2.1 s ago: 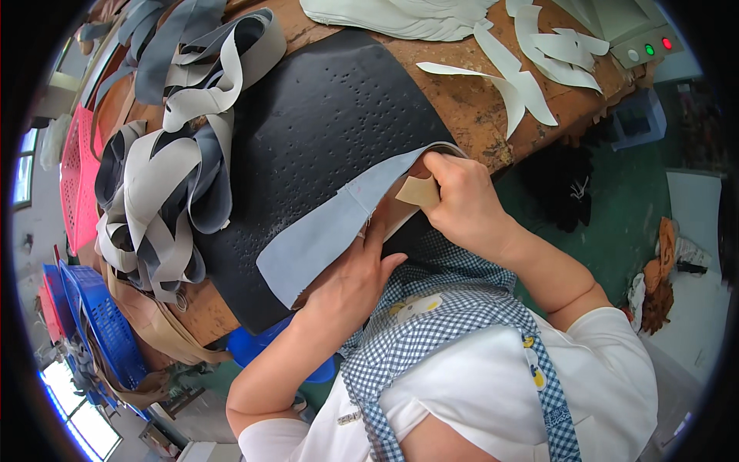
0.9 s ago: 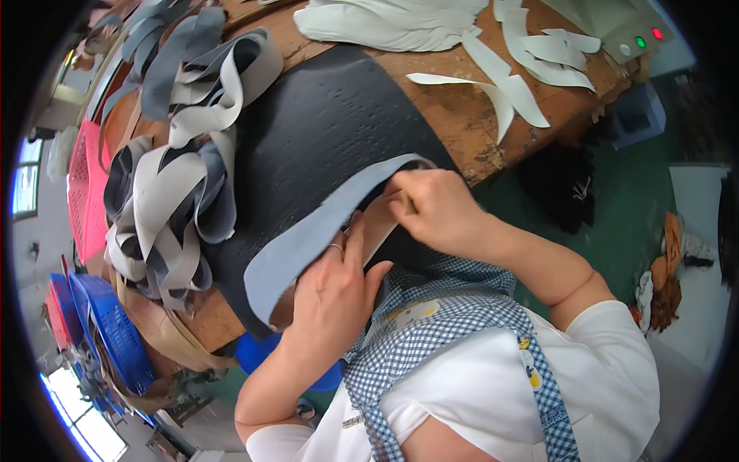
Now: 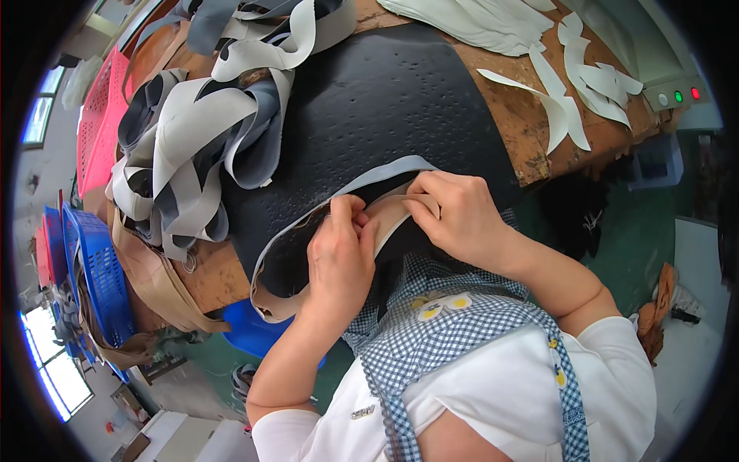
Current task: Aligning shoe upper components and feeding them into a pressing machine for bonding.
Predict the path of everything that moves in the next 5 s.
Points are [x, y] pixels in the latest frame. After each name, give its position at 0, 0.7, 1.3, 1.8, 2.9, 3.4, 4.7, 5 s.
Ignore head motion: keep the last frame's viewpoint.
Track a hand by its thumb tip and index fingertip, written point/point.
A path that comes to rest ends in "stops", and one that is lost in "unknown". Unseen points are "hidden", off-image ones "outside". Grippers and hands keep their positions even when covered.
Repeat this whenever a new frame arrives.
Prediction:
blue-grey shoe upper with tan lining: [329, 214] [338, 211] [340, 205] [340, 204] [343, 196] [342, 198] [320, 185] [366, 154]
left hand: [370, 224]/[360, 209] [379, 239]/[394, 197] [396, 240]/[411, 189] [395, 239]/[412, 188] [400, 218]/[422, 162] [433, 198]/[412, 171] [401, 206]/[397, 183] [393, 228]/[405, 191]
right hand: [411, 203]/[418, 198] [427, 185]/[438, 180] [432, 175]/[443, 176] [431, 169]/[444, 172] [442, 152]/[446, 141] [443, 174]/[439, 158] [423, 197]/[413, 186] [468, 174]/[457, 150]

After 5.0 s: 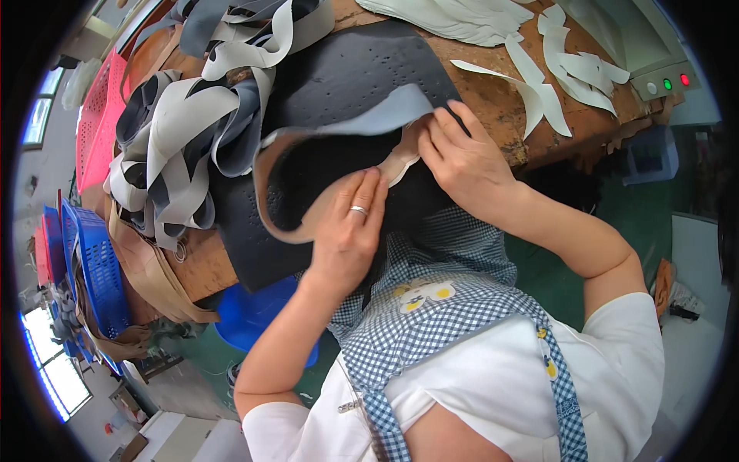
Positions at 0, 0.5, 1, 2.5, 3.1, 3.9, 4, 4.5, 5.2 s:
blue-grey shoe upper with tan lining: [341, 144] [351, 126] [356, 129] [384, 102] [405, 103] [385, 117] [390, 112] [385, 118] [380, 134]
left hand: [368, 215]/[378, 178] [384, 213]/[396, 170] [387, 214]/[400, 172] [396, 205]/[407, 184] [403, 186]/[402, 168] [379, 155]/[389, 175] [397, 165]/[394, 176] [395, 168]/[388, 180] [390, 196]/[385, 204]
right hand: [441, 161]/[429, 138] [431, 167]/[417, 156] [434, 179]/[421, 164] [489, 109]/[493, 99] [422, 165]/[421, 136] [444, 163]/[424, 131] [445, 164]/[422, 132] [435, 179]/[411, 146] [421, 199]/[403, 162]

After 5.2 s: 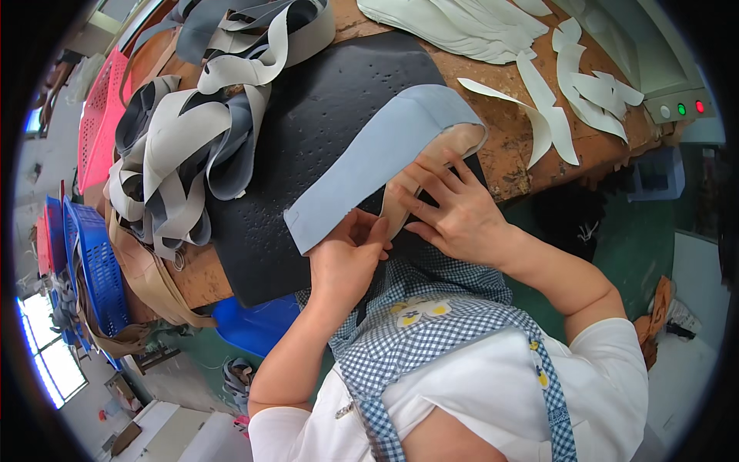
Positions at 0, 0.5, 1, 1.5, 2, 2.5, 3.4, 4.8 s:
blue-grey shoe upper with tan lining: [379, 156] [375, 155] [375, 154] [375, 155] [374, 153] [380, 151] [391, 139] [404, 181]
left hand: [385, 222]/[380, 228] [380, 233]/[377, 235] [377, 233]/[374, 239] [378, 237]/[374, 241] [376, 246]/[371, 246] [361, 263]/[362, 242] [358, 268]/[367, 234] [402, 215]/[402, 188]
right hand: [417, 226]/[401, 189] [417, 236]/[398, 202] [410, 251]/[394, 215] [406, 260]/[384, 223] [411, 257]/[378, 225] [415, 257]/[380, 228] [422, 253]/[398, 224] [436, 194]/[427, 180]

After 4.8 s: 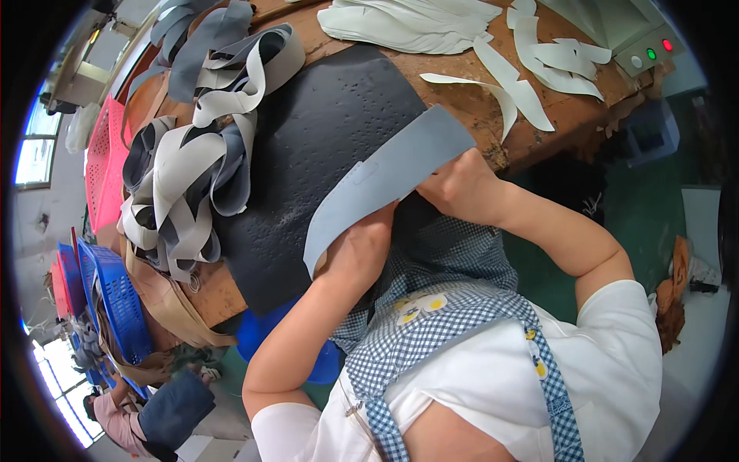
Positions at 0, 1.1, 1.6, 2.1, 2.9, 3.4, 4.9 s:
blue-grey shoe upper with tan lining: [387, 176] [390, 189] [379, 169] [392, 163] [355, 235] [363, 238] [359, 254]
left hand: [390, 207]/[386, 182] [359, 231]/[371, 211] [369, 243]/[365, 208] [379, 233]/[376, 199] [322, 171]/[315, 174] [328, 177]/[331, 164] [344, 193]/[336, 194]
right hand: [419, 183]/[407, 171] [421, 205]/[406, 187] [404, 238]/[383, 193] [453, 166]/[468, 132] [375, 158]/[361, 144] [377, 172]/[362, 155] [371, 191]/[370, 187]

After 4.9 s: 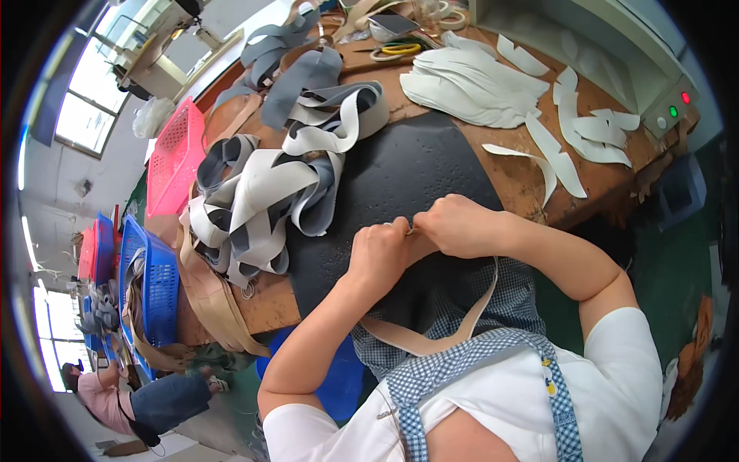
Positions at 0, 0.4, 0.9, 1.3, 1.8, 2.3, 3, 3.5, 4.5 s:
blue-grey shoe upper with tan lining: [427, 277] [414, 284] [230, 36] [232, 80] [232, 80] [232, 80] [232, 80] hidden hidden
blue-grey shoe upper with tan lining: [298, 81] [298, 81] [298, 81] [298, 81] [298, 81] [294, 80] [187, 49] [216, 93] [216, 93]
bundle of white and grey shoe uppers: [225, 165] [225, 165] [225, 165] [225, 165] [225, 165] [225, 165] [225, 165] [223, 157] [199, 96]
tangled heap of white and grey shoe uppers: [277, 191] [277, 191] [277, 191] [277, 191] [277, 191] [277, 191] [277, 191] [277, 191] [291, 181]
left hand: [407, 237]/[400, 236] [407, 243]/[400, 233] [187, 53]/[189, 74] [357, 131]/[339, 104] [351, 118]/[331, 113] [283, 108]/[265, 101] [177, 23]/[179, 27] [261, 150]/[242, 157] [208, 96]/[200, 98]
right hand: [431, 237]/[429, 235] [445, 203]/[443, 204] [458, 225]/[454, 230] [460, 224]/[458, 225] [455, 225]/[454, 226] [450, 230]/[450, 230] [457, 229]/[456, 230] [460, 226]/[459, 227] [216, 130]/[238, 94]

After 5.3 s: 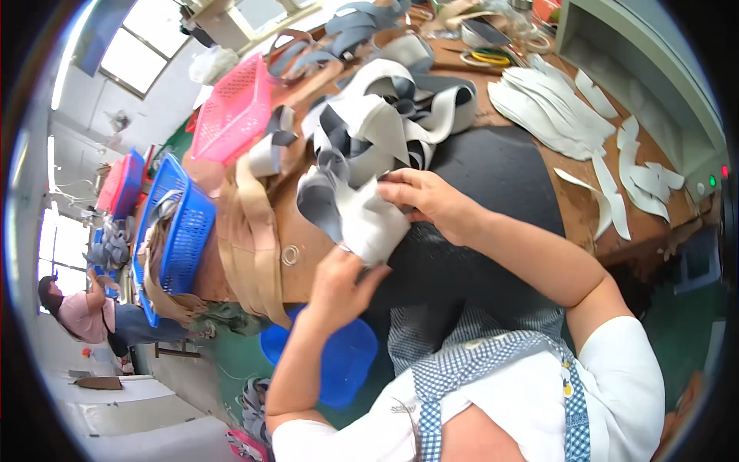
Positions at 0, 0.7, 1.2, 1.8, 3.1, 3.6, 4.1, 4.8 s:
bundle of white and grey shoe uppers: [352, 214] [358, 240] [253, 276] [283, 283] [308, 234] [343, 241] [264, 269] [339, 230]
white and grey shoe upper: hidden [432, 235] [374, 84] [447, 71] [430, 106] stops
white and grey shoe upper: hidden hidden hidden hidden hidden [385, 196] [389, 53] [372, 94]
left hand: [377, 265]/[371, 235] [325, 243]/[339, 211] [165, 282]/[181, 235] [204, 276]/[223, 245] [306, 187]/[330, 190] [349, 226]/[356, 218] [158, 289]/[204, 247] [298, 202]/[351, 196]
right hand: [381, 188]/[374, 188] [450, 239]/[454, 222] outside [448, 33]/[464, 21] [364, 227]/[352, 165] [390, 208]/[381, 188] [367, 15]/[376, 17] [368, 239]/[370, 209]

